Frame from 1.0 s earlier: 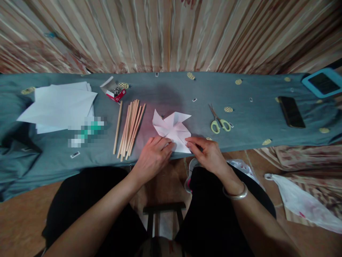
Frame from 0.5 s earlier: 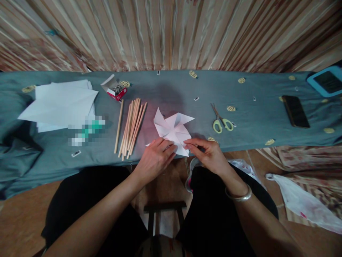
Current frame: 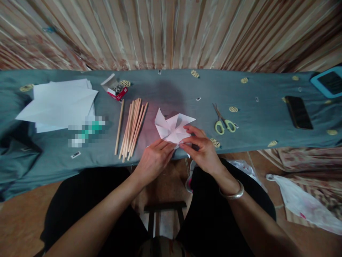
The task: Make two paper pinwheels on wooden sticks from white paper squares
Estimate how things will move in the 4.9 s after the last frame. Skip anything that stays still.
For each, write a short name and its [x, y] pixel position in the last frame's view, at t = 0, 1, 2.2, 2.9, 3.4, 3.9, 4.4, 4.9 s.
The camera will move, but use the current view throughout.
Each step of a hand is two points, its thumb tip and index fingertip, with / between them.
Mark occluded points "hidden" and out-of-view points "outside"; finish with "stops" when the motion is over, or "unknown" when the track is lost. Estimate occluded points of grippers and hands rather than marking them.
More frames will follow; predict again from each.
right hand: [182, 145]/[180, 145] [177, 139]/[177, 139] [178, 140]/[172, 136] [177, 140]/[169, 136] [184, 138]/[172, 132] [177, 139]/[172, 133] [174, 139]/[168, 133] [195, 127]/[186, 120]

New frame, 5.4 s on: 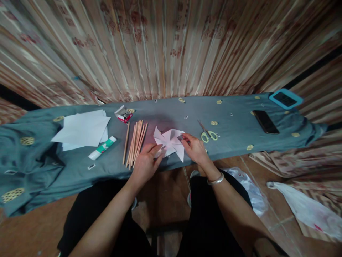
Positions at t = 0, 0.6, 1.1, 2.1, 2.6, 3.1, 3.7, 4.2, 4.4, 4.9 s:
white paper pinwheel: [170, 143] [166, 146] [167, 143] [168, 142] [164, 143] stops
left hand: [163, 153]/[163, 147] [157, 159]/[158, 161] [148, 161]/[146, 153] [154, 145]/[147, 136] [153, 153]/[152, 142] [163, 169]/[168, 160] [166, 174]/[172, 163] [166, 168]/[173, 159] [158, 160]/[163, 152] [144, 140]/[148, 131]
right hand: [183, 140]/[181, 135] [190, 134]/[191, 137] [181, 141]/[181, 137] [175, 141]/[177, 137] unknown

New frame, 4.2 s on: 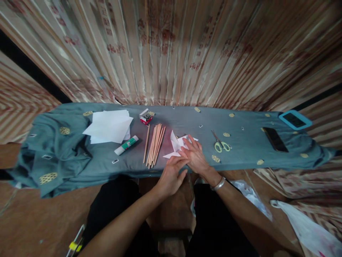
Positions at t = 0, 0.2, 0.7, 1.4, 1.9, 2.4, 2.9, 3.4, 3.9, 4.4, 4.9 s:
metal thumbtack: hidden hidden hidden hidden hidden hidden [175, 144] [192, 159] [193, 160] [201, 148] [194, 146]
left hand: [186, 170]/[192, 162] [178, 162]/[184, 155] [167, 141]/[170, 134] [166, 135]/[163, 124] [154, 134]/[141, 121] [152, 134]/[140, 120] [177, 147]/[176, 144] [194, 159]/[190, 159] [195, 161]/[193, 161] [174, 146]/[163, 131] [180, 146]/[169, 131]
right hand: [180, 152]/[180, 152] [181, 153]/[180, 149] [185, 145]/[181, 147] [168, 127]/[168, 130] [147, 116]/[144, 118] [148, 114]/[144, 115] [176, 147]/[175, 148] [194, 161]/[192, 159] [194, 162]/[192, 163] [201, 149]/[201, 150] [194, 147]/[194, 148]

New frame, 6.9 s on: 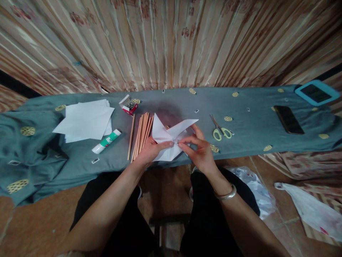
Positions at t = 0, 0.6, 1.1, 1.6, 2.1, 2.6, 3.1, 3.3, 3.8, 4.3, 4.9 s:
left hand: [177, 145]/[173, 139] [178, 147]/[173, 138] [176, 146]/[172, 139] [177, 146]/[172, 139] [175, 146]/[171, 137] [176, 148]/[171, 135] [175, 148]/[171, 139] [174, 147]/[170, 137] [173, 145]/[170, 139] [173, 146]/[170, 138] [173, 146]/[169, 145]
right hand: [180, 144]/[179, 144] [179, 143]/[177, 145] [178, 144]/[177, 146] [177, 145]/[176, 145] [175, 144]/[179, 143] [175, 147]/[181, 131] [174, 148]/[180, 132] [174, 147]/[180, 130] [174, 145]/[180, 130] [173, 146]/[178, 133] [173, 148]/[177, 135]

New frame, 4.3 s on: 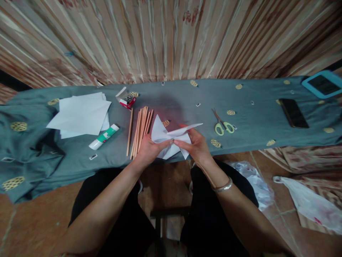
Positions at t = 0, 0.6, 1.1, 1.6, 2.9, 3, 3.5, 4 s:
white paper pinwheel: [172, 139] [171, 142] [171, 142] [172, 140] [176, 152] [177, 152] [182, 164] [186, 165]
wooden stick: hidden hidden hidden hidden [149, 123] [150, 124] [168, 138] [182, 149]
left hand: [173, 141]/[170, 133] [173, 142]/[169, 140] [173, 141]/[169, 141] [173, 141]/[169, 135] [150, 123]/[151, 122] [151, 122]/[152, 122] [172, 141]/[170, 137] [178, 161]/[176, 158]
right hand: [173, 141]/[178, 128] [173, 143]/[178, 130] [173, 143]/[178, 131] [173, 141]/[177, 133] [180, 156]/[179, 141] [180, 156]/[180, 141] [191, 164]/[191, 150] [199, 163]/[206, 147]

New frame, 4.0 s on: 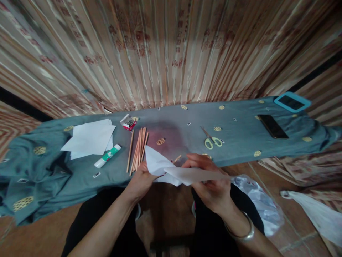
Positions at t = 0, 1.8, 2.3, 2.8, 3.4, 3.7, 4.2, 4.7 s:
white paper pinwheel: [174, 173] [175, 178] [177, 163] [176, 161] [174, 160] [174, 159] [174, 164] [172, 180]
wooden stick: [173, 162] [178, 168] hidden hidden hidden hidden hidden [173, 167]
right hand: [186, 171]/[186, 157] [191, 181]/[193, 157] [182, 165]/[184, 160] [178, 164]/[181, 164] [177, 163]/[177, 158] [177, 162]/[177, 156] [179, 166]/[180, 166] [183, 179]/[178, 172]

